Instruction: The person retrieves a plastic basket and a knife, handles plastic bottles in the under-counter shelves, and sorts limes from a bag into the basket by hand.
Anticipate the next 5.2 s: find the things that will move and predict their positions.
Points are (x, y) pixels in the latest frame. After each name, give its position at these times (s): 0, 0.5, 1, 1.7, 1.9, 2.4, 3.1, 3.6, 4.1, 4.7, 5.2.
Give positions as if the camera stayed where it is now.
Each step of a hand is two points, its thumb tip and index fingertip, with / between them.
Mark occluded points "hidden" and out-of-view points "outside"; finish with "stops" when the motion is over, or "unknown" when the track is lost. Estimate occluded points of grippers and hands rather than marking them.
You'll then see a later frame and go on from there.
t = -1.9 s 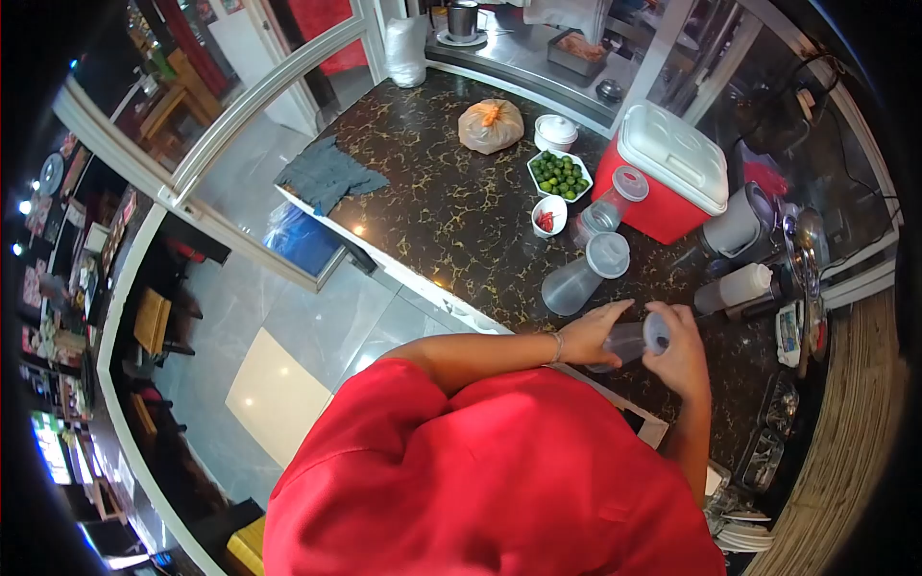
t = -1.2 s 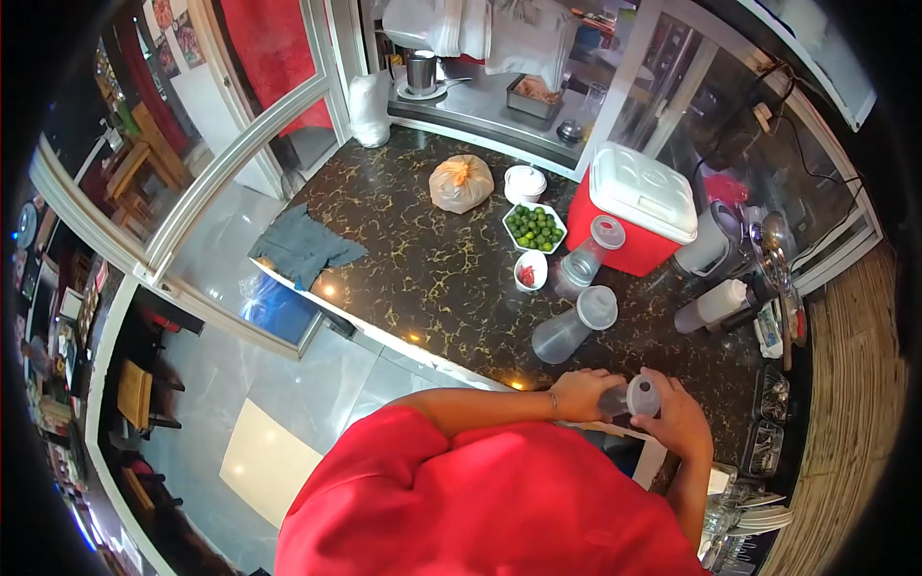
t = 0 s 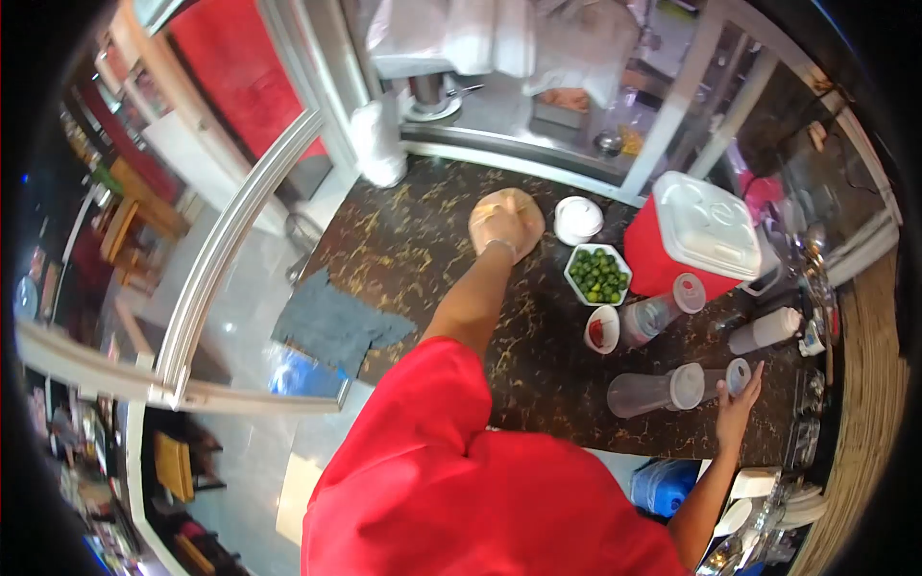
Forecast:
orange plastic bag of limes: (507, 223) (513, 255) (520, 380) (528, 364) (527, 362) (528, 365) (535, 371) stops
left hand: (526, 222)/(506, 203) (524, 249)/(517, 247) (519, 373)/(515, 356) (516, 349)/(515, 336) (517, 363)/(517, 355) (497, 358)/(498, 353) (468, 382)/(483, 378) (523, 526)/(547, 525) outside outside outside
right hand: (725, 384)/(763, 361) (703, 447)/(705, 437) (535, 365)/(536, 370) (547, 371)/(551, 361) (539, 366)/(545, 360) (577, 372)/(574, 369) (569, 402)/(588, 387) outside outside outside outside

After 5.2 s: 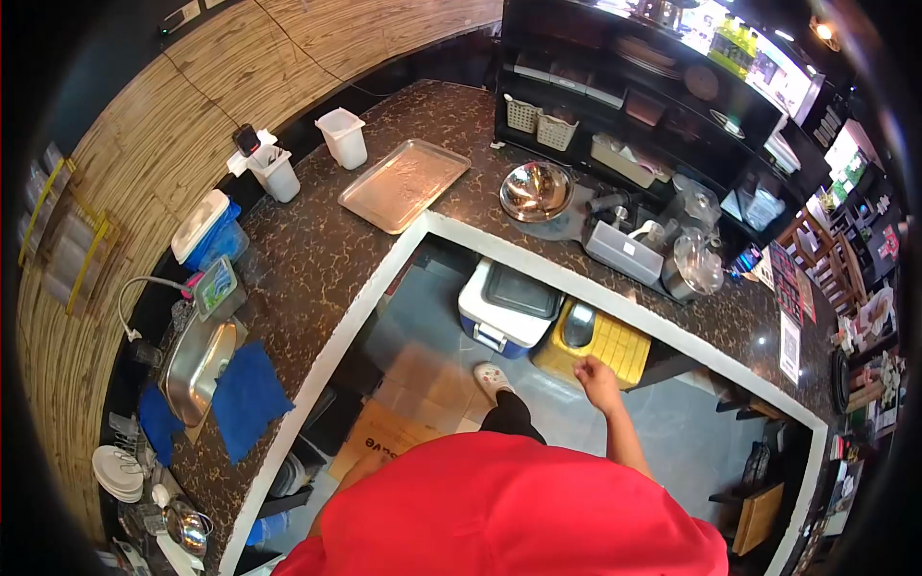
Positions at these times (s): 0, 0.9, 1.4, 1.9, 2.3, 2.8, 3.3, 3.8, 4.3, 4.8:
beige perforated plastic basket: (521, 115) (508, 115) (485, 130) (331, 335) outside outside outside hidden hidden hidden
white-handled kitchen knife: hidden (506, 105) (481, 141) (368, 315) (394, 542) outside outside outside outside outside
left hand: (392, 461)/(388, 459) (412, 370)/(410, 372) (430, 417)/(425, 415) (418, 474)/(402, 466) (400, 561)/(400, 550) outside outside outside unknown
right hand: (576, 372)/(579, 366) (516, 120)/(519, 116) (492, 164)/(497, 149) (402, 316)/(396, 315) (401, 511)/(399, 525) outside outside outside outside outside

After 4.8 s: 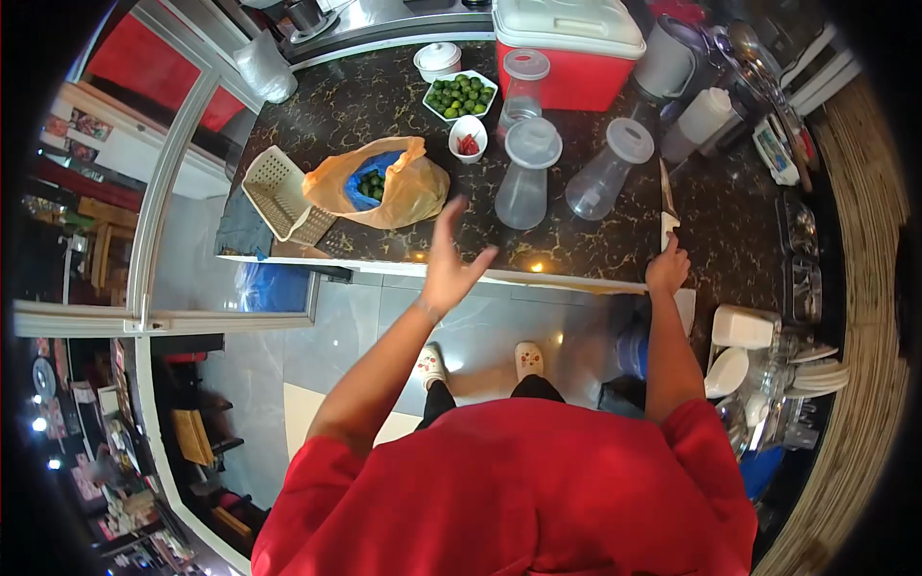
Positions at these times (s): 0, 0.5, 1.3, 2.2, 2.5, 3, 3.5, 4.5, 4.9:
clear plastic bottle with lid: (606, 170) (540, 208) (398, 467) (466, 414) (470, 363) (478, 350) (500, 346) (602, 260) (589, 277)
clear plastic bottle with lid: (526, 174) (540, 292) (439, 493) (491, 447) (486, 396) (484, 377) (495, 378) (497, 344) (498, 339)
clear lidded bottle with water: (521, 92) (521, 92) (564, 267) (573, 281) (572, 276) (579, 257) stops
left hand: (493, 253)/(457, 199) (546, 324)/(550, 260) (440, 492)/(421, 467) (494, 440)/(480, 421) (488, 390)/(478, 370) (488, 378)/(483, 356) (500, 380)/(504, 358) (508, 355)/(504, 345) (511, 352)/(504, 336)
right hand: (660, 257)/(673, 235) (540, 255)/(536, 204) (580, 261)/(602, 230) (571, 273)/(589, 264) (569, 277)/(589, 264) (572, 257)/(596, 246) (501, 368)/(494, 336) (593, 271)/(617, 262) (527, 344)/(534, 311)

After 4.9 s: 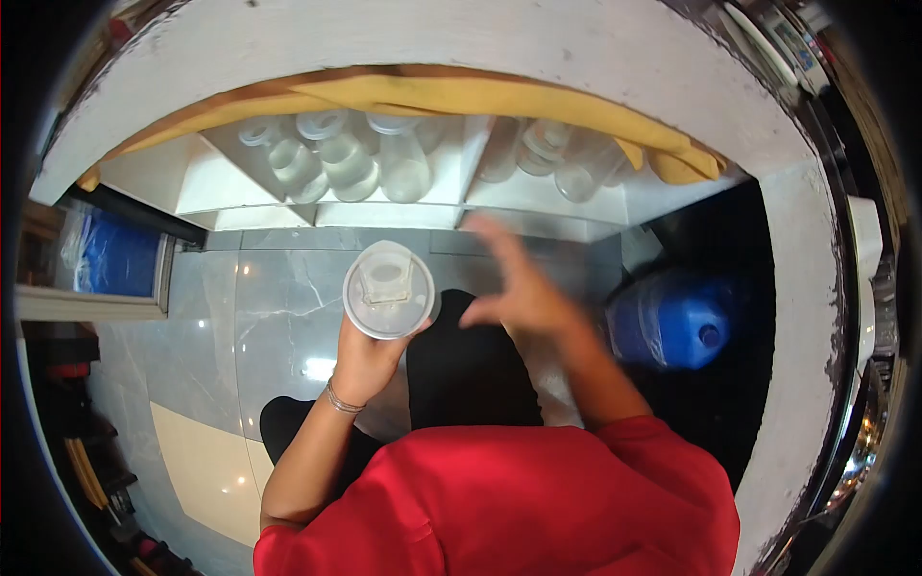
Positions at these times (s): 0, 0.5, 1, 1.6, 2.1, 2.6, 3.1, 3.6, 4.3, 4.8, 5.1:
clear plastic bottle with lid: (390, 292) (635, 206) (627, 196) (627, 196) hidden hidden hidden hidden hidden hidden hidden
left hand: (428, 325)/(405, 284) (344, 370)/(341, 345) (331, 412)/(305, 380) (167, 575)/(156, 544) unknown
right hand: (467, 308)/(481, 223) (622, 199)/(658, 196) (618, 208)/(668, 223) (505, 375)/(505, 337) unknown

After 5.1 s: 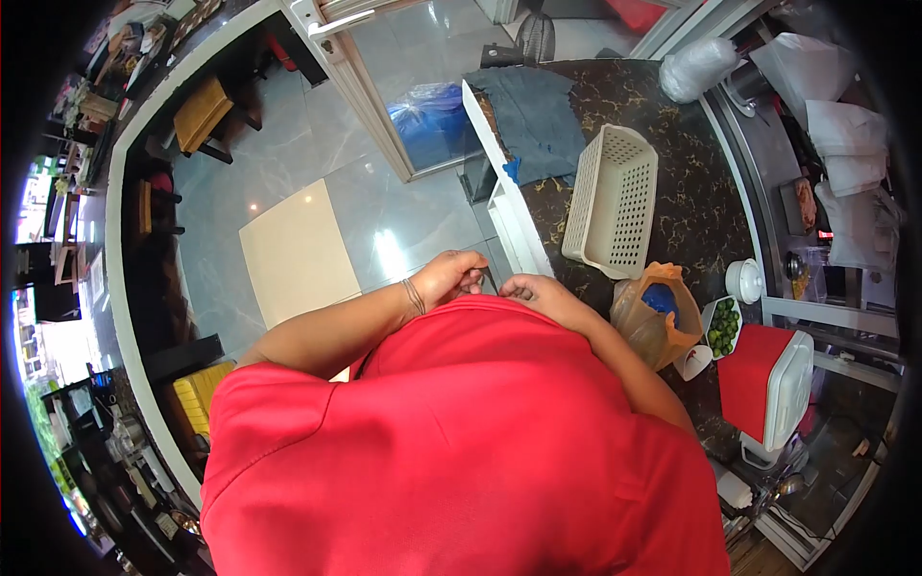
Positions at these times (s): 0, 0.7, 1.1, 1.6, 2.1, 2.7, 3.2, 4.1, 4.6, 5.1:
orange plastic bag of limes: (657, 315) (657, 315) (657, 315) (657, 315) (657, 315) (657, 315) (657, 315) (654, 313) (650, 336) (636, 322)
left hand: (486, 260)/(476, 273) (481, 254)/(477, 266) (480, 273)/(478, 277) (494, 296)/(476, 314) (483, 307)/(456, 316) (491, 296)/(481, 307) (466, 301)/(464, 302) (644, 285)/(664, 290) (658, 315)/(657, 300) (638, 319)/(643, 319)
right hand: (503, 306)/(500, 297) (505, 318)/(503, 302) (502, 319)/(505, 308) (506, 322)/(512, 304) (513, 334)/(517, 312) (538, 319)/(537, 311) (554, 348)/(540, 341) (690, 335)/(702, 323) (691, 399)/(692, 395) (654, 368)/(664, 355)

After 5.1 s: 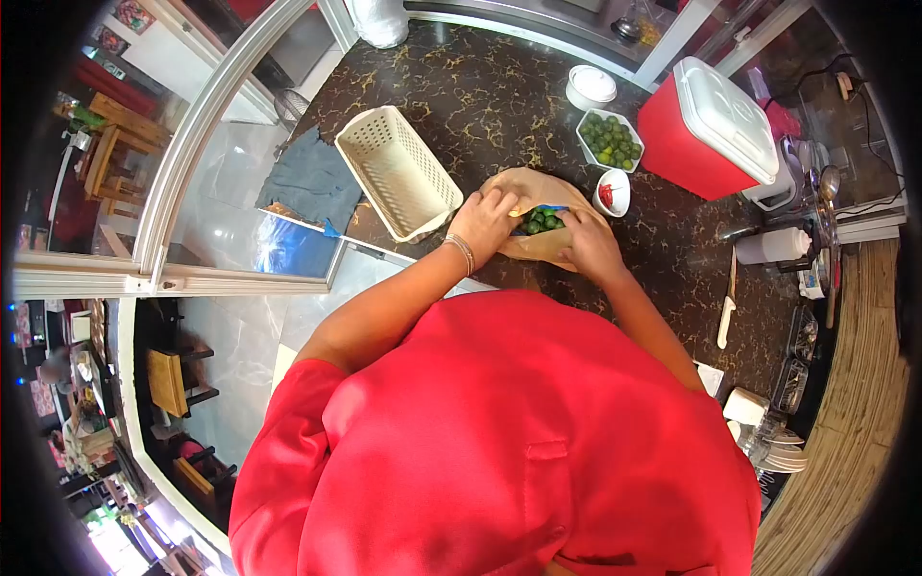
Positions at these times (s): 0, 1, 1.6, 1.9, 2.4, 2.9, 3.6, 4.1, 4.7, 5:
left hand: (503, 226)/(512, 220) (500, 231)/(496, 221) (494, 226)/(501, 187) (493, 220)/(501, 180) (488, 225)/(498, 185) (486, 222)/(498, 177) (497, 230)/(510, 181) (493, 221)/(501, 183) (515, 220)/(513, 198) (513, 220)/(492, 191)
right hand: (567, 242)/(563, 224) (559, 205)/(552, 185) (547, 228)/(547, 213) (528, 207)/(528, 187) (524, 207)/(519, 191) (555, 208)/(542, 203) (546, 215)/(555, 208) (543, 219)/(548, 201) (547, 219)/(540, 198) (550, 208)/(529, 203)

